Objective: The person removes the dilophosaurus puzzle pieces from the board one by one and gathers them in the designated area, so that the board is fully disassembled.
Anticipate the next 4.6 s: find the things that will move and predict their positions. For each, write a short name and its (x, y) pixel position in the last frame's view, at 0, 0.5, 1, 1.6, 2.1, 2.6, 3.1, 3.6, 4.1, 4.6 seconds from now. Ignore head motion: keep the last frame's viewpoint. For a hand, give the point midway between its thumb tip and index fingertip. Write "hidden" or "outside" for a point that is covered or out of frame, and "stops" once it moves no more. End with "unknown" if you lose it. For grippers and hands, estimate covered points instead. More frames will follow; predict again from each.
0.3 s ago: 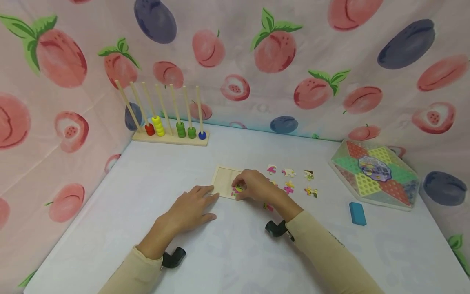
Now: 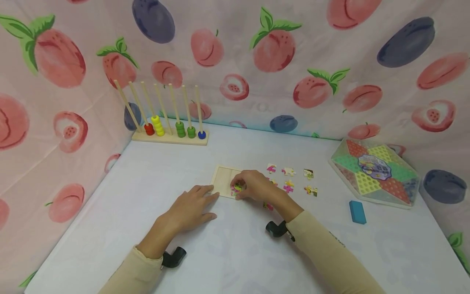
pink and green puzzle piece: (237, 189) (238, 187) (259, 173) (301, 181) (313, 207) (314, 213) stops
right hand: (234, 193) (235, 187) (256, 173) (299, 184) (314, 207) (313, 213) (313, 212) (314, 213) (314, 212) (317, 201)

